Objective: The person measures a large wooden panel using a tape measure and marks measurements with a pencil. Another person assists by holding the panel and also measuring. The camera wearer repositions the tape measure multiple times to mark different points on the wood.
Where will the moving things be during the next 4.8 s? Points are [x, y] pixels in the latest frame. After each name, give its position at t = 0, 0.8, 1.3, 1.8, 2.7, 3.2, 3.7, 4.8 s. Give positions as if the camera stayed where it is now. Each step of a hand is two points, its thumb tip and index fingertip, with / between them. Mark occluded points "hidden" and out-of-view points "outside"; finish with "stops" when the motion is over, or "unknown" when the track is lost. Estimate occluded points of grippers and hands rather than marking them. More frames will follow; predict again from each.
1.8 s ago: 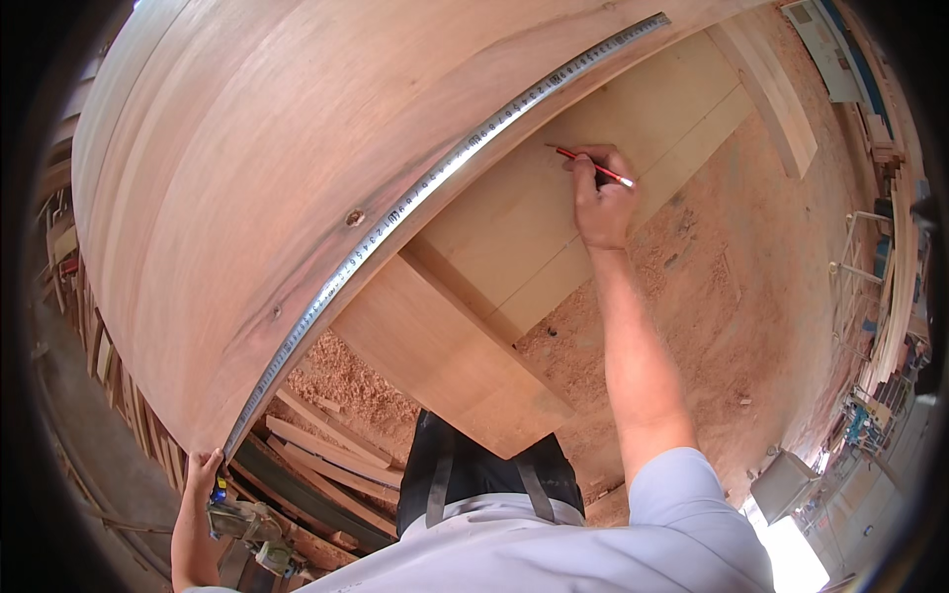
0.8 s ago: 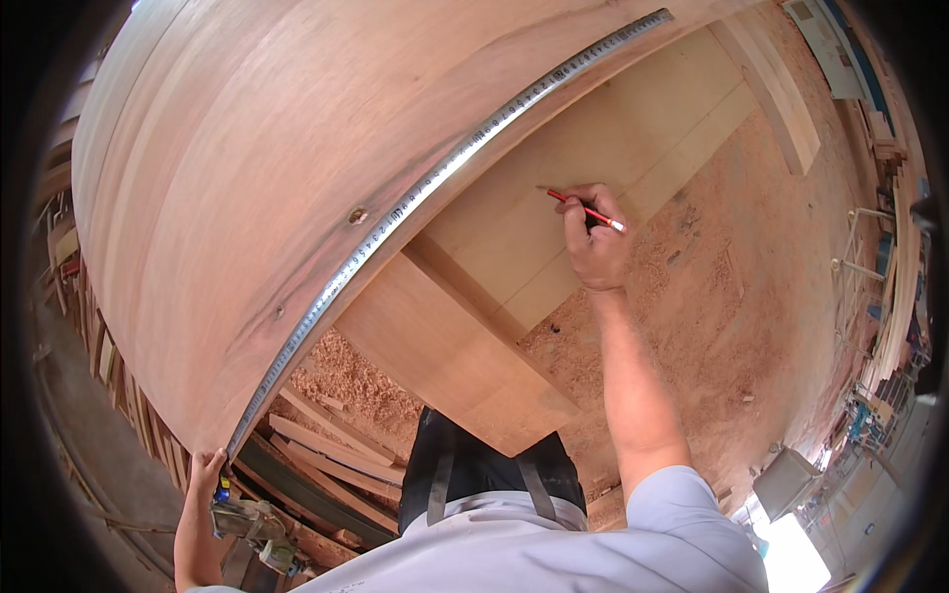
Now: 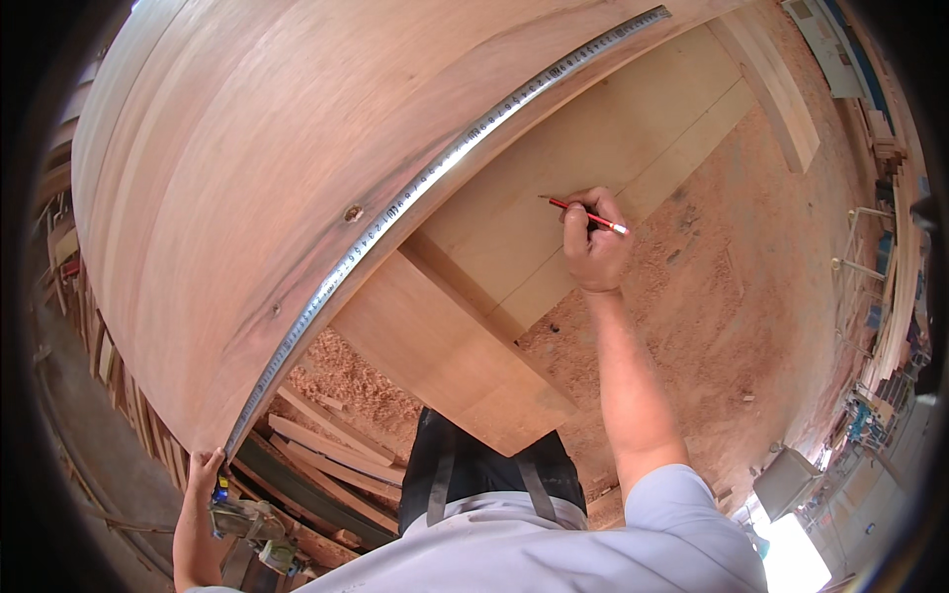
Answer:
blue and yellow tape measure: [220, 489] [221, 489] [222, 491] [223, 490] [225, 481] [229, 470] [231, 456] [231, 455]
red pencil: [584, 213] [603, 211] [601, 144] [596, 153] [653, 270] [624, 353] [646, 390] [639, 396]
left hand: [220, 448]/[224, 468] [220, 448]/[223, 467] [220, 447]/[224, 468] [221, 448]/[225, 468] [228, 438]/[232, 457] [231, 430]/[235, 449] [233, 420]/[237, 443] [233, 422]/[235, 439]
right hand: [579, 204]/[573, 211] [597, 199]/[590, 204] [592, 133]/[586, 130] [586, 141]/[582, 141] [655, 256]/[637, 255] [621, 339]/[607, 335] [651, 377]/[635, 372] [635, 384]/[635, 380]

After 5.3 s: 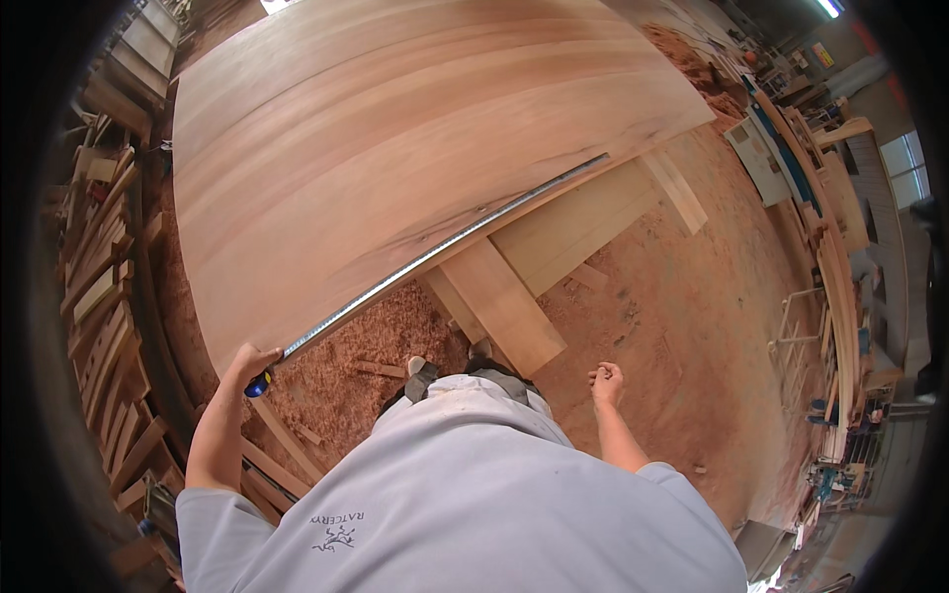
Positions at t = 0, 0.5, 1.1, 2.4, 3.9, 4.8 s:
red pencil: [602, 374] [606, 352] [460, 249] [440, 228] [369, 276] [410, 249]
left hand: [279, 352]/[266, 369] [284, 349]/[281, 354] [287, 354]/[275, 373] [289, 355]/[276, 382] stops
right hand: [600, 367]/[599, 364] [604, 344]/[602, 340] [444, 269]/[436, 259] [436, 251]/[433, 247] [363, 301]/[362, 295] [400, 277]/[405, 269]

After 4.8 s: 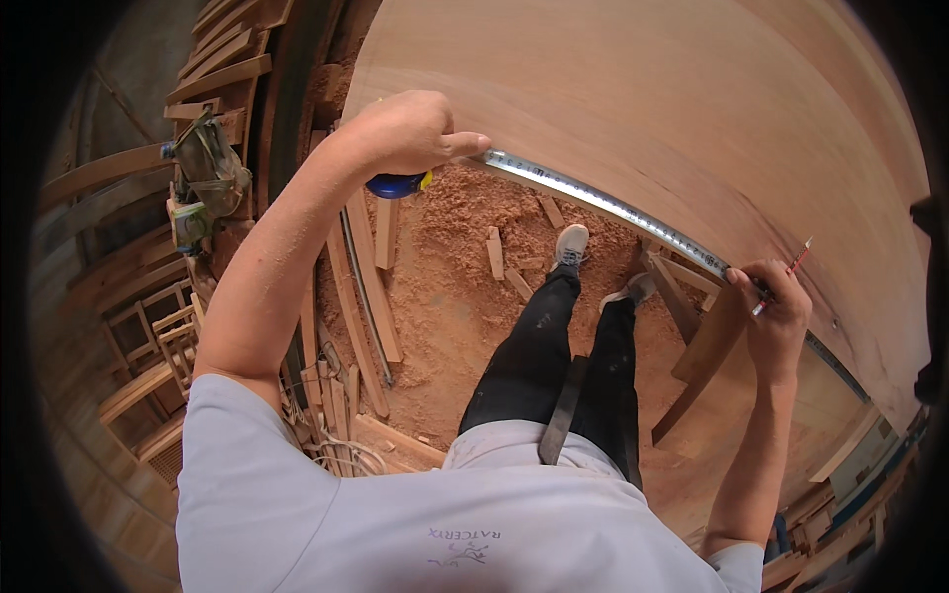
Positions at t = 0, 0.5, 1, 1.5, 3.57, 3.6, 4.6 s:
red pencil: [783, 276] [757, 254] [729, 238] [795, 290] [752, 250] stops
right hand: [736, 273]/[749, 276] [705, 253]/[722, 256] [670, 236]/[691, 242] [750, 293]/[764, 296] [697, 247]/[721, 254] [696, 246]/[720, 253] [690, 245]/[714, 249]

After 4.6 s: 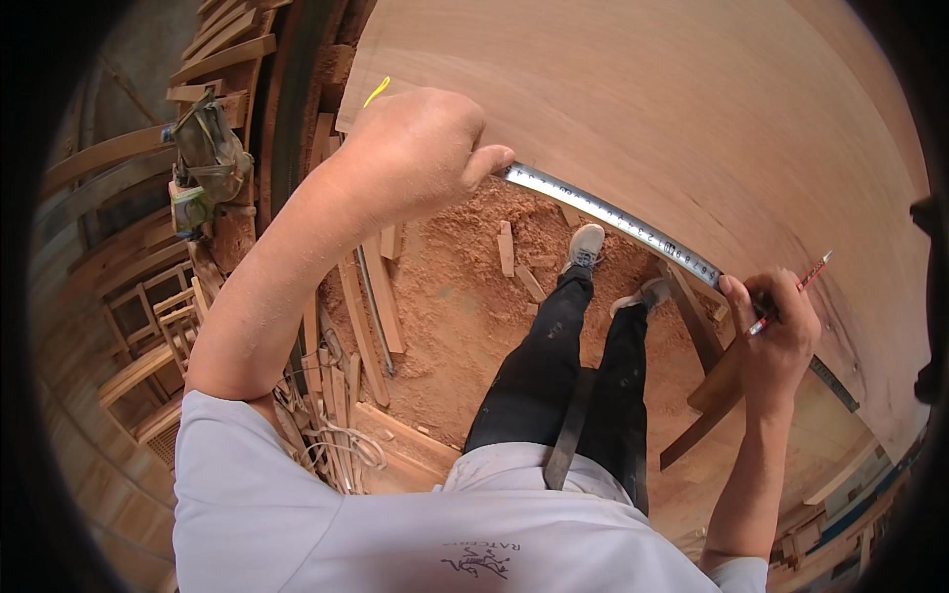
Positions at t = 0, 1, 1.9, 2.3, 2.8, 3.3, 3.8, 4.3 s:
blue and yellow tape measure: hidden [418, 201] [437, 212] [445, 220] [449, 223] [452, 219] [456, 222] [460, 225]
red pencil: [790, 292] [814, 314] [823, 314] [823, 311] [825, 314] [825, 310] stops
left hand: [497, 154]/[449, 159] [519, 164]/[465, 154] [513, 156]/[471, 154] [506, 150]/[472, 152] stops
right hand: [731, 283]/[756, 291] [762, 301]/[783, 314] [773, 300]/[789, 315] stops

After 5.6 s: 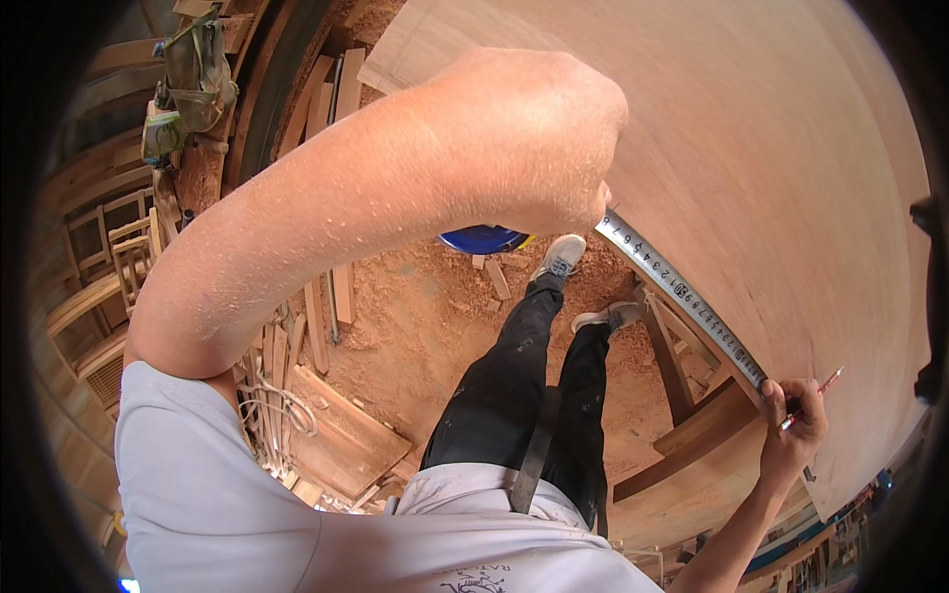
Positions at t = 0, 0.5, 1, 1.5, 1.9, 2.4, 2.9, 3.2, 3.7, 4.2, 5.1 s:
blue and yellow tape measure: [485, 239] [451, 223] [426, 193] [694, 373] [741, 421] [736, 413] [742, 413] [753, 415] [755, 415] [757, 413] [763, 415]
red pencil: [811, 399] [810, 397] [834, 471] [816, 473] [820, 491] [802, 480] stops
left hand: [574, 174]/[533, 166] [560, 178]/[522, 169] [549, 160]/[508, 160] [534, 137]/[487, 141] [496, 110]/[454, 114] [488, 104]/[431, 103] [473, 101]/[420, 92] [479, 101]/[427, 95] [479, 103]/[425, 101] stops
right hand: [769, 382]/[780, 397] [766, 381]/[780, 392] [841, 489]/[838, 433] [830, 457]/[823, 447] [833, 474]/[828, 467] [808, 460]/[802, 458] [808, 457]/[799, 457] stops

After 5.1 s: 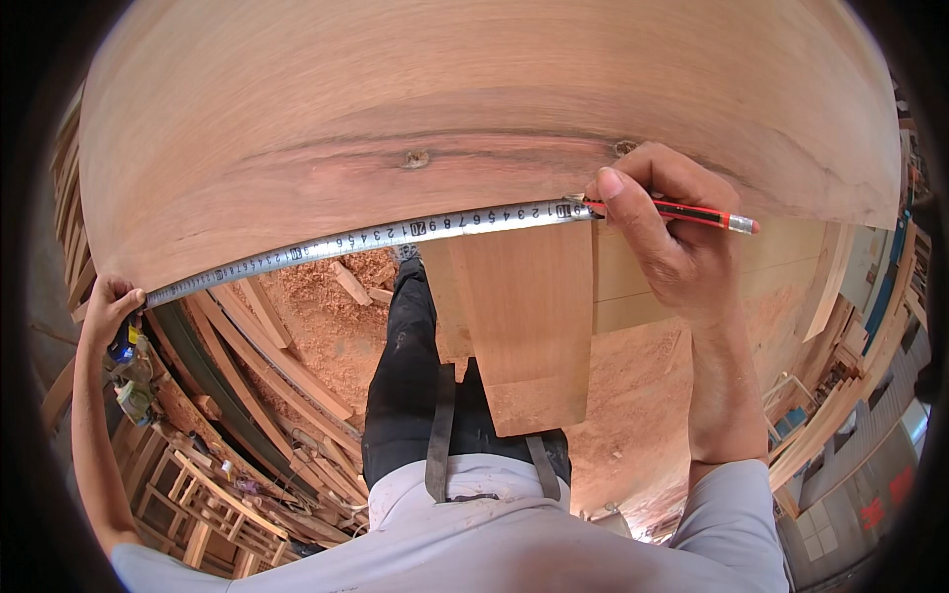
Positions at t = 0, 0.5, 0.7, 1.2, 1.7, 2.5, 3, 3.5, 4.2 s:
blue and yellow tape measure: [123, 342] [123, 341] [122, 342] [123, 342] [120, 340] [165, 294] [179, 273] [183, 258] [185, 288]
red pencil: [666, 211] [666, 209] [667, 210] [667, 211] [663, 205] [659, 343] [568, 356] [555, 346] [554, 348]
left hand: [141, 289]/[133, 307] [142, 287]/[133, 305] [141, 286]/[132, 304] [141, 288]/[133, 305] [142, 288]/[131, 304] [184, 264]/[175, 260] [195, 250]/[185, 243] [200, 241]/[189, 235] [198, 262]/[199, 257]
right hand: [603, 177]/[615, 199] [603, 177]/[617, 200] [602, 177]/[616, 200] [603, 177]/[613, 198] [604, 168]/[614, 190] [626, 323]/[605, 292] [547, 346]/[565, 327] [532, 344]/[552, 323] [540, 345]/[553, 328]

